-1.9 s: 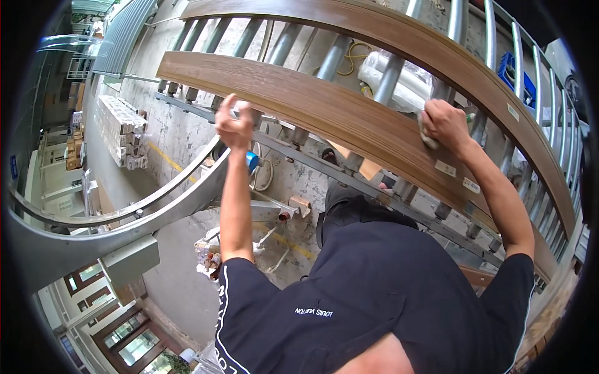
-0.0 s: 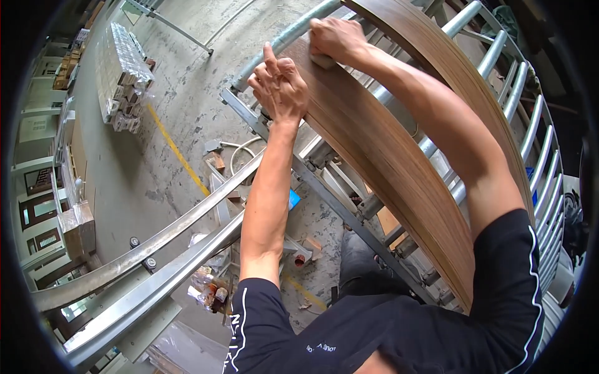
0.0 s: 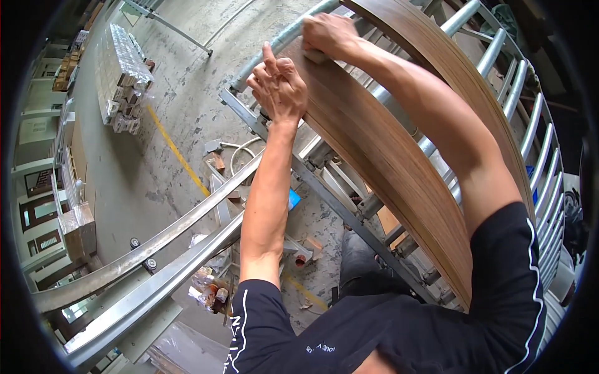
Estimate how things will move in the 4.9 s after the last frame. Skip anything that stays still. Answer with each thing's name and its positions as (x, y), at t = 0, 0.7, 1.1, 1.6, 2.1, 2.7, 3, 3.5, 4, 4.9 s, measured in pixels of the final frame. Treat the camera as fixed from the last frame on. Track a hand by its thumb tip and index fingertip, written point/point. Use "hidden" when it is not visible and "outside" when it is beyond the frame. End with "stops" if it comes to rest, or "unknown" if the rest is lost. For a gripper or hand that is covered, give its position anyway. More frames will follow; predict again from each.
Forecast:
dirty beige rag: (314, 54) (470, 239) (465, 259) (462, 258) (352, 120) (348, 132) (275, 64) (418, 194) (476, 279) (460, 274)
left hand: (285, 61)/(263, 45) (277, 65)/(268, 58) (280, 57)/(266, 46) (283, 59)/(255, 49) (246, 66)/(244, 50) (236, 88)/(239, 67) (250, 96)/(241, 73) (269, 98)/(263, 79) (254, 91)/(255, 72) (471, 255)/(497, 233)
right hand: (321, 45)/(318, 40) (479, 222)/(482, 226) (467, 259)/(473, 250) (434, 276)/(460, 257) (349, 168)/(348, 128) (356, 174)/(340, 143) (286, 103)/(279, 70) (351, 140)/(359, 98) (460, 290)/(481, 275) (430, 293)/(458, 286)

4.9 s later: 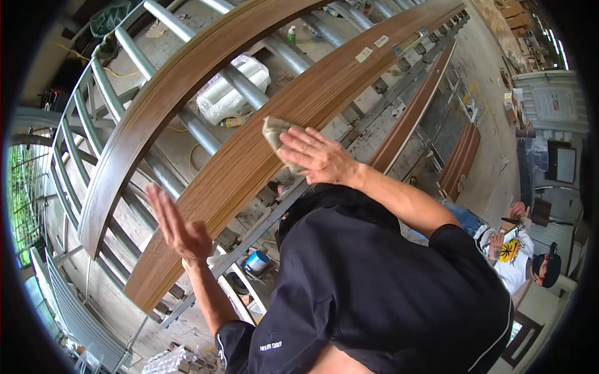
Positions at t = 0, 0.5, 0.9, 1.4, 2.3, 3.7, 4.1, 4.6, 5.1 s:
dirty beige rag: (279, 138) (323, 73) (353, 95) (395, 28) (307, 55) (399, 67) (360, 84) (367, 111) (382, 35)
left hand: (185, 225)/(158, 200) (247, 170)/(219, 155) (283, 166)/(253, 156) (292, 126)/(265, 112) (283, 133)/(258, 117) unknown
right hand: (309, 172)/(288, 147) (328, 95)/(324, 70) (373, 115)/(364, 99) (401, 38)/(393, 21) (340, 64)/(336, 62) (391, 79)/(386, 58) (365, 105)/(352, 86) (380, 115)/(369, 106) (378, 25)/(372, 18)

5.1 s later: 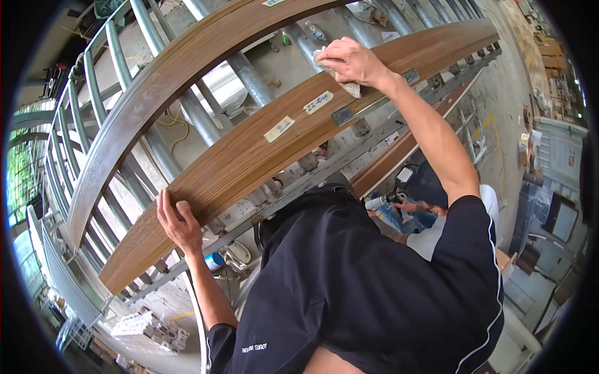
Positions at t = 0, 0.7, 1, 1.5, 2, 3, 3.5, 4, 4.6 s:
dirty beige rag: (343, 79) (401, 48) (362, 74) (421, 32) (441, 31) (467, 44) (449, 50) (420, 61) (376, 114)
left hand: (180, 202)/(165, 190) (174, 204)/(155, 195) (169, 211)/(149, 202) (157, 221)/(139, 213) (148, 230)/(135, 224) (162, 217)/(175, 216) (163, 225)/(163, 224) (177, 232)/(162, 222) (197, 209)/(179, 201)
right hand: (340, 63)/(333, 52) (394, 39)/(394, 30) (355, 67)/(353, 52) (417, 33)/(415, 23) (442, 36)/(442, 21) (460, 54)/(472, 41) (481, 31)/(495, 32) (429, 94)/(422, 67) (398, 122)/(374, 115)

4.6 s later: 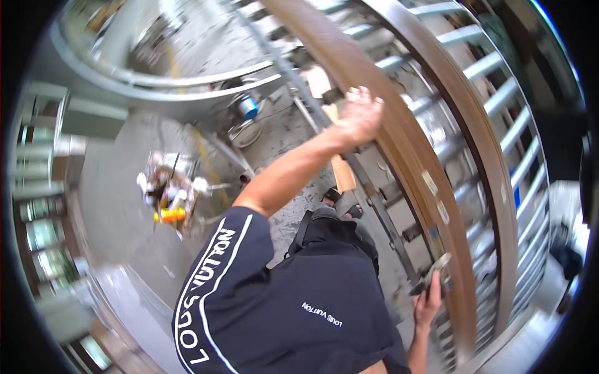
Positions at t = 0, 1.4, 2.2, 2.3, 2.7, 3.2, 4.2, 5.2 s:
dirty beige rag: (434, 273) (196, 241) (259, 249) (267, 256) (248, 268) (191, 271) (195, 268) (215, 266)
orange bottle with yellow cap: (169, 215) (169, 215) (174, 214) (175, 213) (177, 206) (182, 247) (165, 240) (180, 213)
left hand: (371, 117)/(376, 99) (193, 257)/(193, 250) (256, 262)/(266, 263) (265, 264)/(270, 259) (251, 279)/(247, 271) (200, 283)/(191, 272) (202, 282)/(190, 269) (231, 293)/(217, 274)
right hand: (427, 291)/(435, 271) (187, 212)/(188, 207) (182, 218)/(171, 206) (183, 215)/(174, 208) (177, 202)/(167, 202) (191, 239)/(182, 243) (178, 234)/(165, 242) (185, 213)/(173, 209)

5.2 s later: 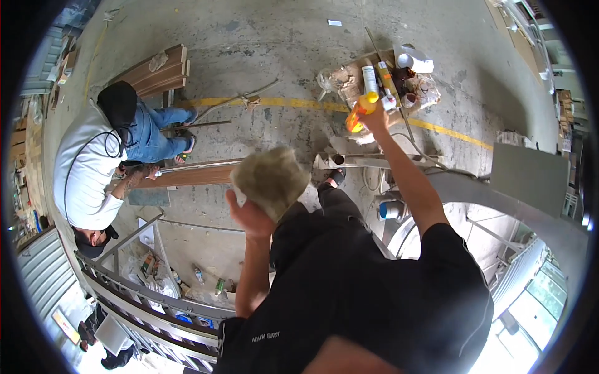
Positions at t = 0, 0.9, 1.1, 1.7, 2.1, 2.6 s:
dirty beige rag: (271, 180) (247, 189) (233, 182) (245, 220) (261, 285) (259, 349)
orange bottle with yellow cap: (361, 111) (365, 83) (365, 83) (365, 83) hidden hidden
left hand: (228, 189)/(260, 167) (210, 208)/(238, 184) (200, 201)/(226, 173) (219, 263)/(222, 234) (265, 321)/(254, 303) (330, 354)/(309, 344)
right hand: (356, 118)/(371, 101) (358, 113)/(362, 105) (329, 154)/(327, 151) (275, 192)/(262, 193) (251, 259)/(249, 260) (264, 341)/(255, 341)

